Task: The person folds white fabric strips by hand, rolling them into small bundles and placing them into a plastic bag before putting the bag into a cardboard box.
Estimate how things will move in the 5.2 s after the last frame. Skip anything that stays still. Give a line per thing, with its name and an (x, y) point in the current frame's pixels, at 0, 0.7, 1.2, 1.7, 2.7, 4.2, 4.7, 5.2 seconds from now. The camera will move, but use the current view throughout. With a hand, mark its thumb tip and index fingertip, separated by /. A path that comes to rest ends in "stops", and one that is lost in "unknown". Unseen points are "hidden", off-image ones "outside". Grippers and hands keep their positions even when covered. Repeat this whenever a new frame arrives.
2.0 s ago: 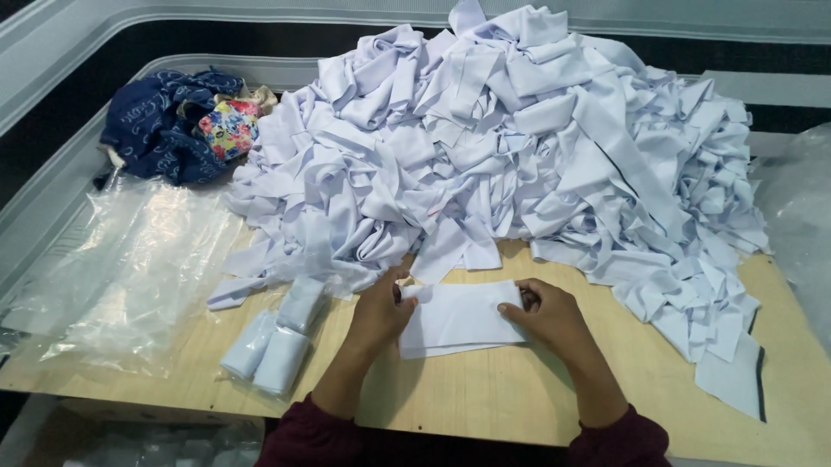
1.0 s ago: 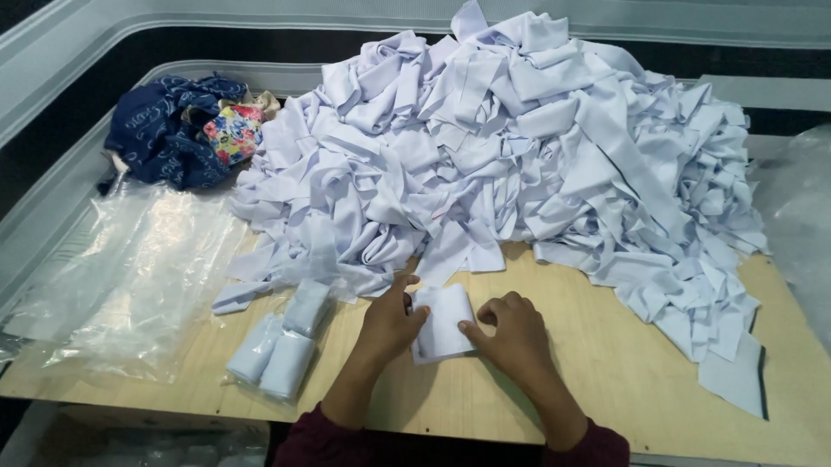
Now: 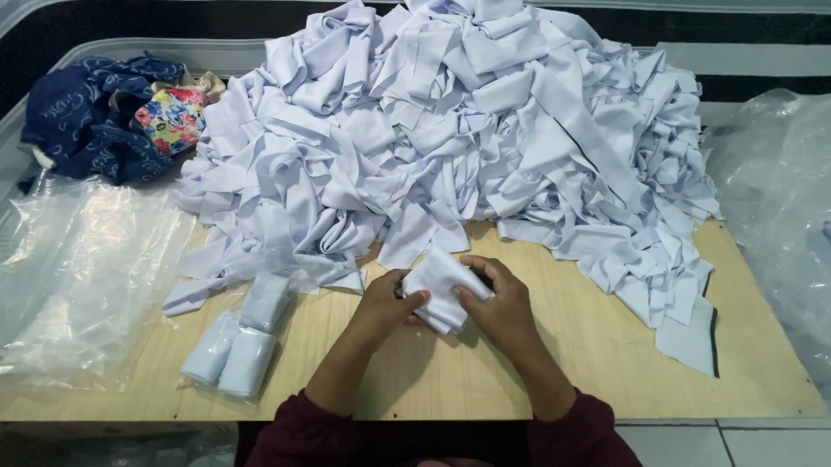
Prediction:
white fabric strip: (444, 289) (446, 291) (452, 286) (456, 292) (491, 225) (484, 244) (489, 246) (487, 252)
clear plastic bag of fabric rolls: (241, 337) (241, 337) (241, 337) (221, 350) (434, 322) (438, 317) (444, 319) (445, 318)
left hand: (429, 295)/(422, 277) (441, 295)/(443, 253) (443, 291)/(439, 279) (274, 291)/(270, 279) (452, 235)/(452, 218) (457, 236)/(460, 219) (467, 239)/(461, 224) (471, 244)/(470, 225)
right hand: (455, 292)/(463, 258) (446, 307)/(447, 282) (451, 304)/(456, 248) (464, 290)/(464, 272) (507, 216)/(499, 193) (480, 261)/(483, 237) (477, 246)/(478, 229) (482, 251)/(480, 238)

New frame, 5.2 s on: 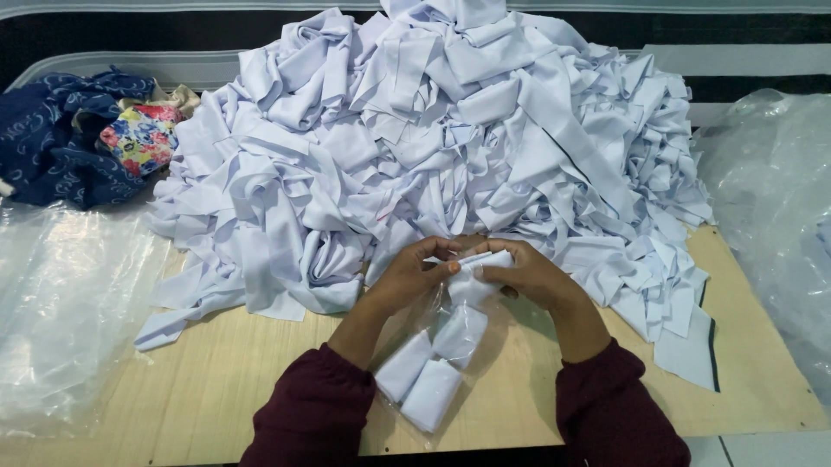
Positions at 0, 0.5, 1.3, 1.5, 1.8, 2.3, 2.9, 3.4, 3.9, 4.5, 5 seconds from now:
white fabric strip: (479, 275) (484, 269) (474, 270) (472, 268) (464, 274) (447, 292) (437, 270) (425, 264) (434, 276) (440, 289) (439, 289)
clear plastic bag of fabric rolls: (436, 345) (442, 343) (440, 337) (440, 335) (438, 337) (436, 336) (436, 313) (441, 297) (445, 311) (446, 328) (444, 326)
left hand: (462, 267)/(461, 246) (461, 314)/(450, 285) (461, 275)/(462, 266) (458, 272)/(460, 262) (461, 273)/(460, 261) (459, 268)/(459, 256) (450, 277)/(443, 258) (440, 247)/(436, 237) (449, 260)/(445, 249) (460, 270)/(453, 269) (459, 272)/(451, 269)
right hand: (473, 274)/(472, 259) (485, 266)/(482, 253) (467, 280)/(470, 271) (463, 266)/(468, 263) (471, 277)/(461, 262) (462, 280)/(456, 274) (468, 248)/(472, 232) (442, 258)/(450, 251) (462, 254)/(466, 238) (456, 261)/(457, 268) (476, 269)/(484, 272)

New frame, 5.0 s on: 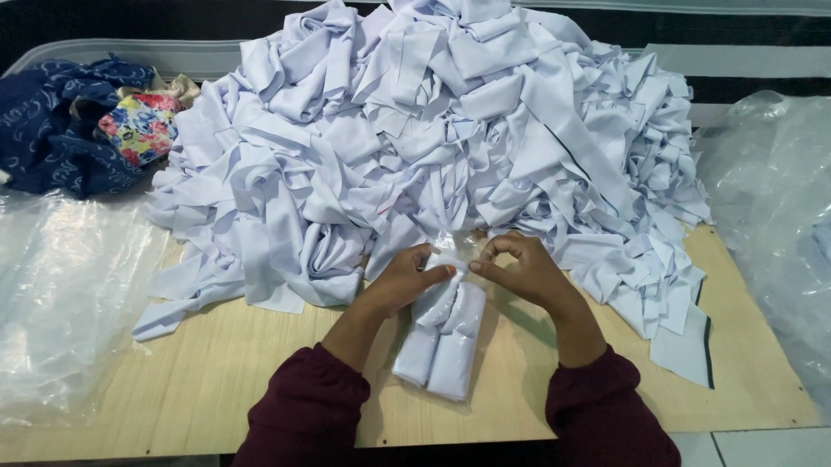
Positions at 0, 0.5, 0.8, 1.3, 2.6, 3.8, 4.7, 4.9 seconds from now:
clear plastic bag of fabric rolls: (443, 322) (442, 321) (442, 327) (432, 337) (432, 315) (441, 302) stops
left hand: (457, 268)/(450, 266) (460, 264)/(455, 262) (454, 278)/(448, 270) (458, 289)/(452, 280) (448, 269)/(444, 259) (434, 234)/(430, 241) (413, 229)/(417, 223) (408, 224)/(416, 219)
right hand: (475, 265)/(483, 268) (461, 270)/(471, 270) (462, 292)/(466, 282) (474, 319)/(479, 297) (459, 275)/(465, 247) (474, 232)/(484, 213) (487, 224)/(498, 220) (489, 227)/(491, 222)

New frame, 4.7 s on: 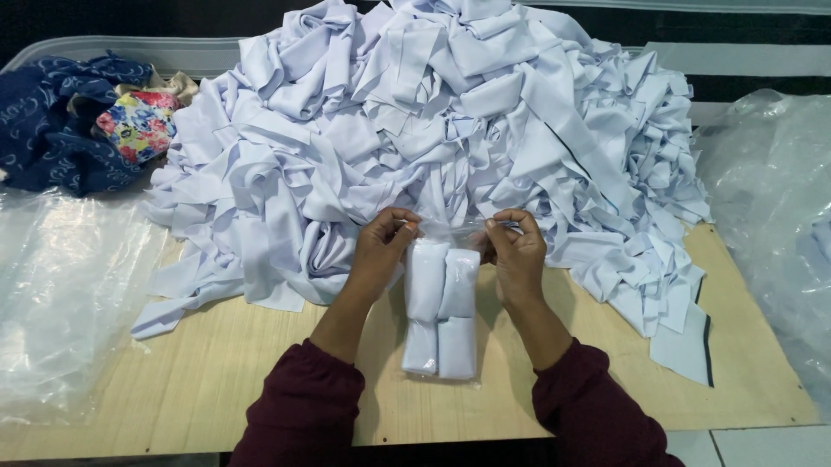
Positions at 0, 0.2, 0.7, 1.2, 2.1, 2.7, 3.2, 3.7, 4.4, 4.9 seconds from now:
white fabric strip: (426, 279) (427, 277) (424, 274) (432, 283) (428, 282) (433, 273) (429, 274) (429, 272) (430, 268) (436, 258)
left hand: (413, 226)/(418, 220) (408, 221)/(417, 216) (410, 226)/(415, 214) (420, 233)/(428, 218) (409, 225)/(419, 213) (406, 225)/(421, 214) (410, 232)/(417, 225) (440, 254)/(440, 248) (416, 243)/(404, 263) (434, 312)/(418, 294)
right hand: (487, 221)/(498, 217) (490, 224)/(491, 220) (473, 239)/(475, 215) (490, 221)/(489, 217) (484, 232)/(494, 224) (489, 235)/(485, 212) (477, 227)/(472, 226) (463, 247)/(476, 260) (447, 313)/(450, 312) (452, 311)/(452, 311)

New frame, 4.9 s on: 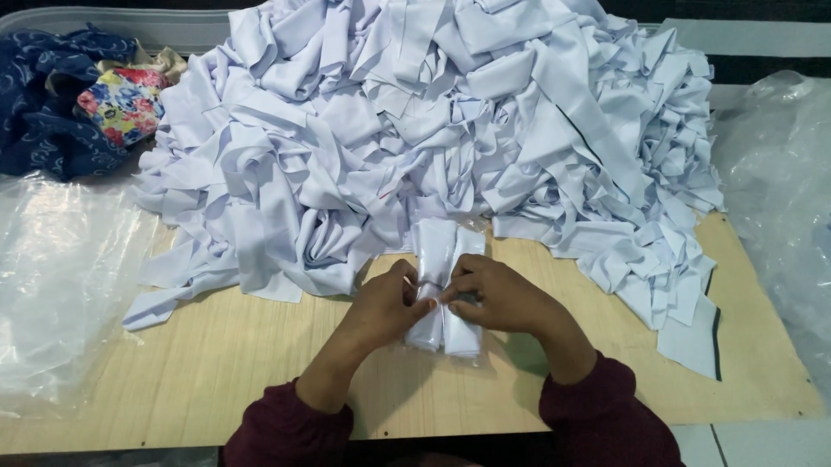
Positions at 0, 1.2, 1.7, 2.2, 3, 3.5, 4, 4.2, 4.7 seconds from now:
white fabric strip: (435, 250) (444, 231) (427, 233) outside outside hidden hidden hidden hidden
clear plastic bag of fabric rolls: (447, 288) (447, 273) (425, 275) outside outside outside outside stops
empty clear plastic bag: hidden hidden hidden hidden hidden hidden (48, 298) (82, 291) (81, 280)
left hand: (432, 306)/(415, 287) (433, 264)/(421, 245) (379, 294)/(373, 269) outside outside outside outside (29, 320)/(22, 322) (6, 296)/(8, 296)
right hand: (450, 306)/(451, 305) (475, 228)/(479, 208) (464, 222)/(469, 219) outside outside outside (90, 226)/(93, 222) (127, 250)/(132, 243) (144, 246)/(145, 246)

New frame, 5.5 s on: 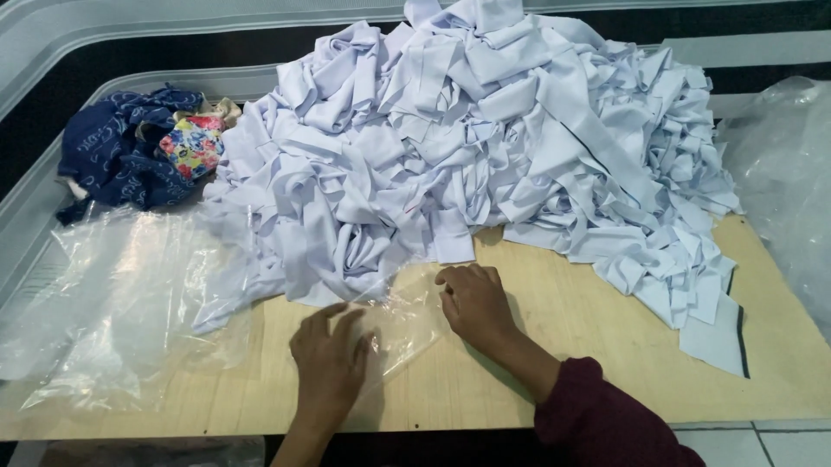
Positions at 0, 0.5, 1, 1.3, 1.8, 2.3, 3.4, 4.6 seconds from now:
empty clear plastic bag: (397, 324) (420, 321) (425, 326) (423, 322) (396, 332) stops
white fabric strip: hidden hidden hidden hidden (344, 51) (330, 62) (485, 309) (453, 300)
left hand: (370, 336)/(361, 312) (389, 343)/(383, 316) (450, 237)/(451, 238) (437, 234)/(441, 243) (327, 70)/(331, 63) (323, 77)/(319, 65) (465, 281)/(461, 275) (418, 312)/(424, 294)
right hand: (445, 294)/(439, 286) (459, 295)/(460, 283) (444, 265)/(452, 267) (451, 264)/(450, 263) (356, 86)/(359, 86) (353, 72)/(331, 54) (515, 295)/(519, 286) (510, 264)/(503, 267)

